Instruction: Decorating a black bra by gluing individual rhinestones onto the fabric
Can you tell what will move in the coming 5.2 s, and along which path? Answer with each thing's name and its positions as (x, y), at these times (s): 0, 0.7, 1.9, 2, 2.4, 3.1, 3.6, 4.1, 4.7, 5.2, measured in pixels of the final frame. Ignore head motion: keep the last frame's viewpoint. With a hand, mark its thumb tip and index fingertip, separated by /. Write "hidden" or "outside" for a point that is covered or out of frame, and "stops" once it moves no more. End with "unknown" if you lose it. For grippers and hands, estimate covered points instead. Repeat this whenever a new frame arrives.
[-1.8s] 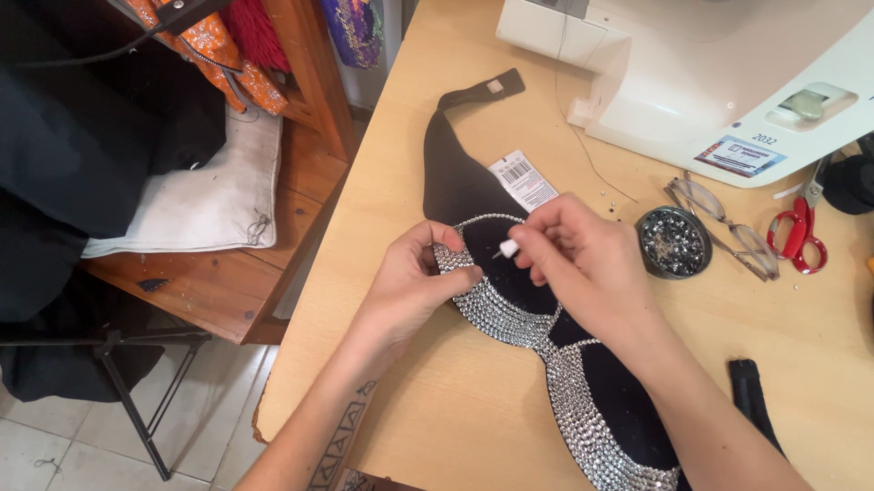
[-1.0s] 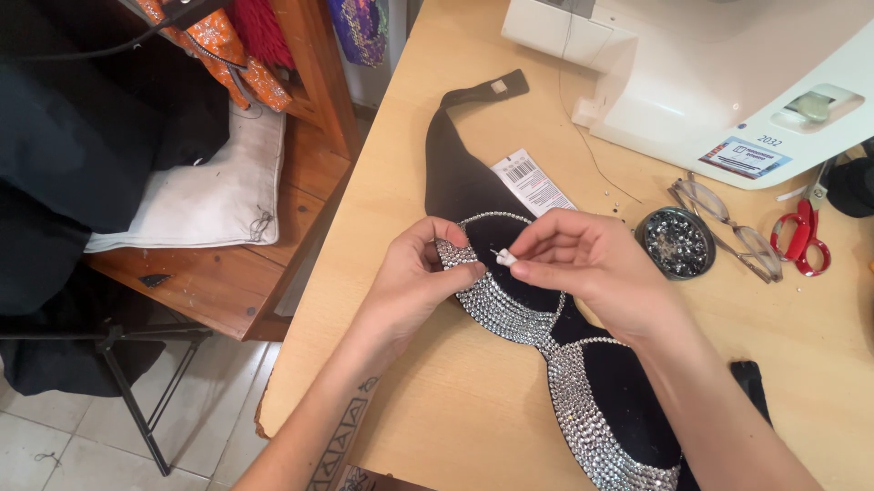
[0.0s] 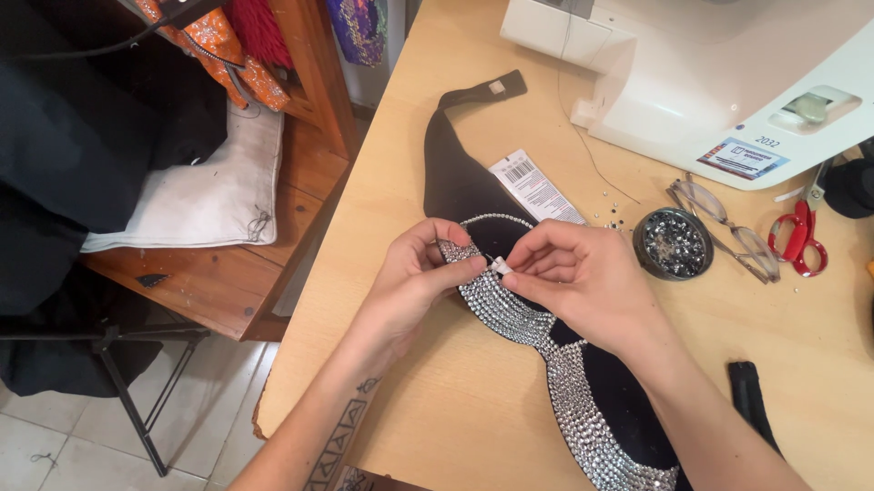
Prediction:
small white glue cap with pin: (501, 266) (503, 265) (559, 224) (571, 217) (542, 228) (506, 261) (521, 256) (510, 269) (521, 250) (503, 265)
left hand: (484, 261)/(466, 242) (470, 263)/(472, 237) (488, 260)/(461, 246) (485, 266)/(461, 246) (491, 268)/(467, 246) (457, 262)/(469, 239) (476, 255)/(470, 238) (474, 244)/(470, 242) (483, 255)/(462, 248) (474, 246)/(466, 245)
right hand: (505, 285)/(507, 262) (511, 281)/(512, 262) (560, 239)/(576, 210) (568, 234)/(588, 199) (545, 247)/(548, 216) (511, 275)/(510, 263) (523, 273)/(526, 254) (515, 280)/(517, 272) (526, 266)/(526, 244) (507, 271)/(505, 263)

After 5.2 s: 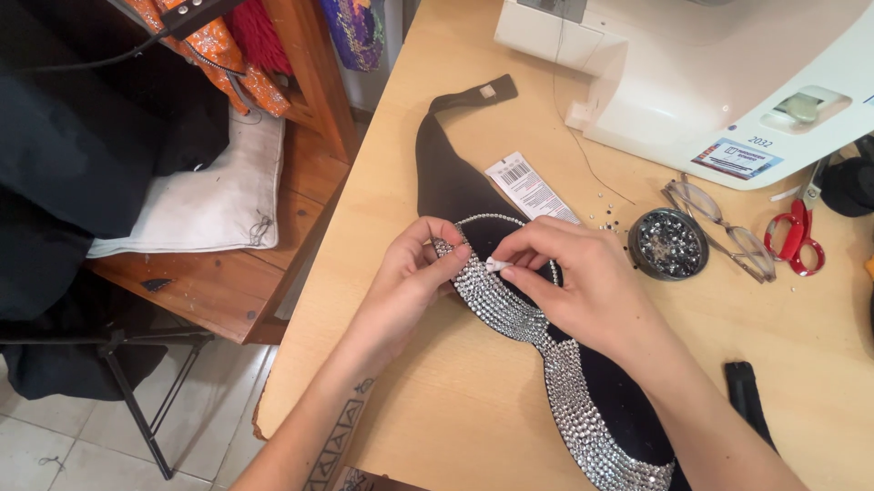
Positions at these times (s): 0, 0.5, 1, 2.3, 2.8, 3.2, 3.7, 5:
small white glue cap with pin: (496, 266) (497, 267) (497, 267) (496, 274) (569, 247) (559, 255) (564, 253) (583, 249)
left hand: (468, 248)/(460, 247) (468, 248)/(462, 244) (463, 242)/(457, 246) (471, 253)/(457, 246) (462, 242)/(448, 252) (481, 271)/(446, 235) (502, 290)/(461, 214) (505, 296)/(456, 209)
right hand: (501, 272)/(498, 265) (503, 271)/(499, 266) (500, 276)/(498, 266) (504, 281)/(502, 273) (573, 258)/(574, 249) (561, 267)/(565, 258) (567, 268)/(569, 256) (586, 263)/(585, 254)

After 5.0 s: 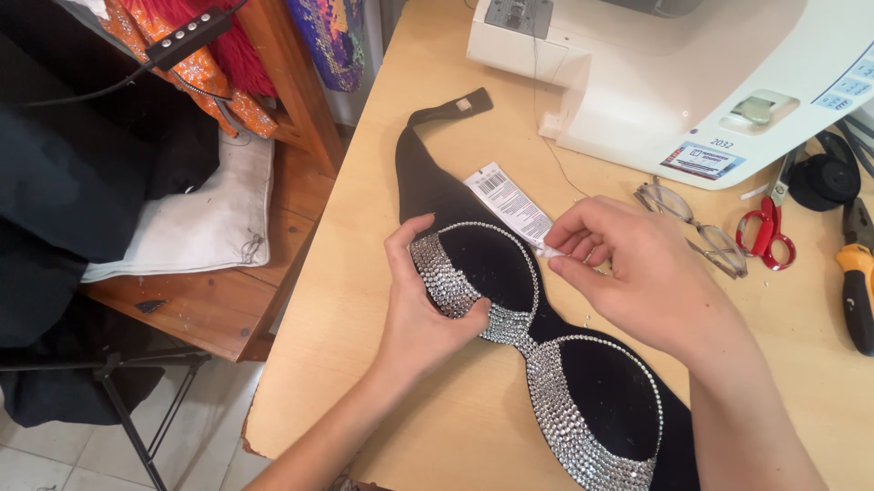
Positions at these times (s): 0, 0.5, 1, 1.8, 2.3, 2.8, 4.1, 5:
small white glue cap with pin: (552, 251) (566, 252) (602, 255) (584, 260) (576, 258) (574, 259) (628, 247) hidden
left hand: (480, 299)/(430, 218) (484, 294)/(433, 224) (408, 255)/(408, 232) (547, 224)/(536, 224) (540, 215)/(523, 235) (538, 217)/(521, 233) (541, 198)/(511, 217) (536, 207)/(517, 222)
right hand: (555, 264)/(554, 255) (573, 261)/(568, 257) (617, 260)/(609, 258) (598, 267)/(590, 262) (587, 264)/(582, 258) (585, 266)/(580, 262) (652, 244)/(632, 244) (600, 244)/(602, 241)

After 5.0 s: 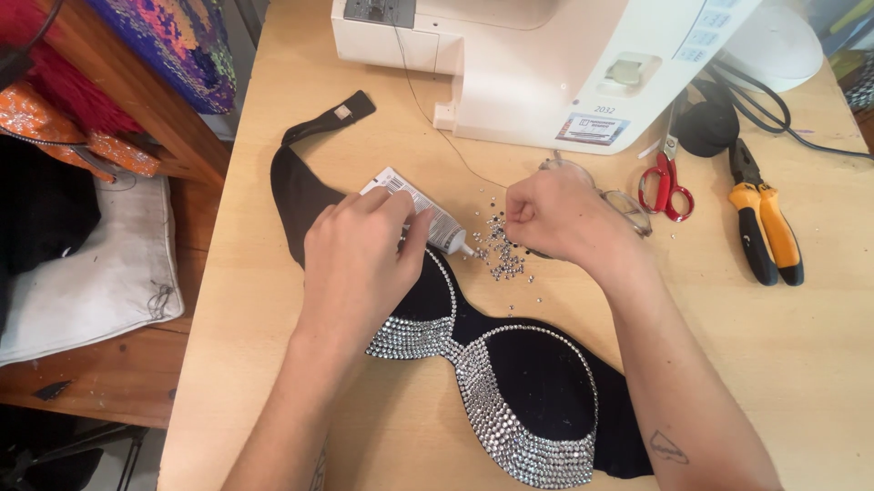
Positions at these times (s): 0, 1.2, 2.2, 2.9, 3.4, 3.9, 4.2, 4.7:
small white glue cap with pin: hidden hidden (440, 238) (364, 279) (362, 288) (360, 293) (358, 300) (354, 306)
single silver rhinestone: hidden hidden hidden (352, 294) (353, 302) (350, 307) (348, 313) (346, 318)
left hand: (423, 212)/(408, 230) (417, 214)/(407, 226) (321, 181)/(326, 179) (359, 334)/(280, 253) (368, 333)/(332, 279) (344, 322)/(323, 279) (334, 314)/(315, 288) (344, 316)/(317, 286)
right hand: (510, 230)/(513, 226) (507, 225)/(510, 223) (444, 234)/(437, 216) (370, 270)/(368, 270) (372, 277)/(362, 273) (368, 282)/(360, 278) (364, 286)/(356, 286) (356, 288)/(353, 294)

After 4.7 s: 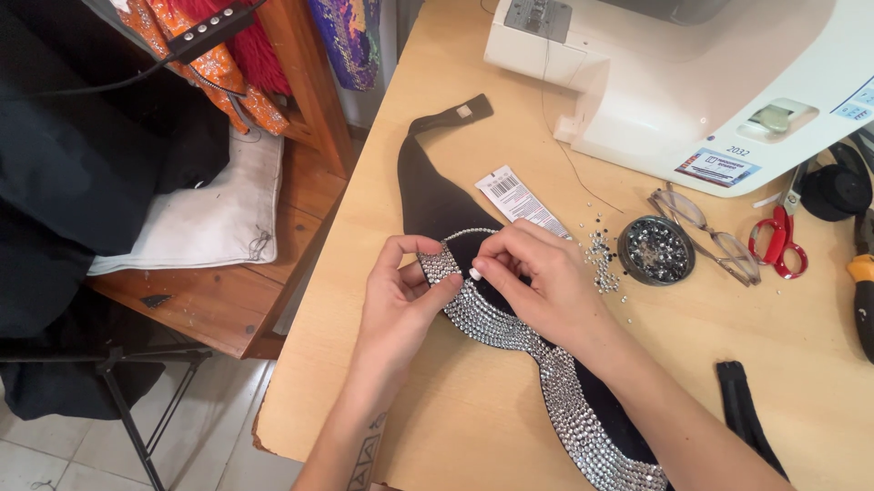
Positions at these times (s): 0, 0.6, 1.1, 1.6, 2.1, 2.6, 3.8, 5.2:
small white glue cap with pin: (475, 273) (476, 274) (476, 272) (477, 272) (472, 275) (485, 251) (478, 268) (486, 262)
right hand: (480, 258)/(477, 262) (478, 256)/(486, 268) (473, 256)/(490, 271) (475, 253)/(493, 270) (472, 261)/(488, 272) (491, 257)/(500, 256) (479, 284)/(486, 270) (493, 275)/(501, 266)

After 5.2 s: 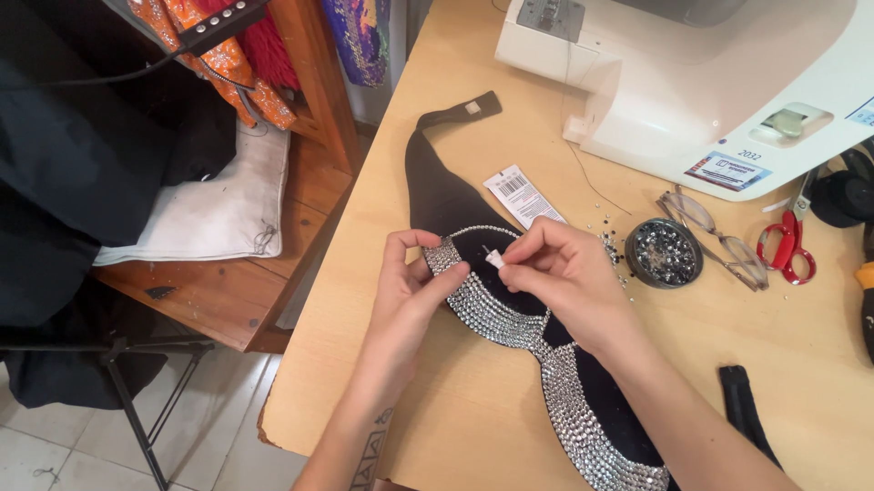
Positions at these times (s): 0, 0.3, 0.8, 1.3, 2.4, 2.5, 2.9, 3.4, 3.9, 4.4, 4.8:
small white glue cap with pin: (494, 259) (519, 241) (542, 249) (581, 248) (605, 267) (602, 264) (598, 263) (604, 262) stops
left hand: (464, 270)/(437, 243) (466, 272)/(438, 240) (472, 280)/(438, 236) (460, 266)/(431, 235) (580, 218)/(545, 205) (574, 211)/(546, 201) (574, 201)/(544, 198) stops
right hand: (501, 272)/(509, 263) (523, 254)/(534, 242) (546, 266)/(552, 246) (587, 261)/(591, 242) (619, 277)/(611, 268) (616, 273)/(609, 267) (616, 269)/(605, 265) (621, 267)/(612, 264) stops

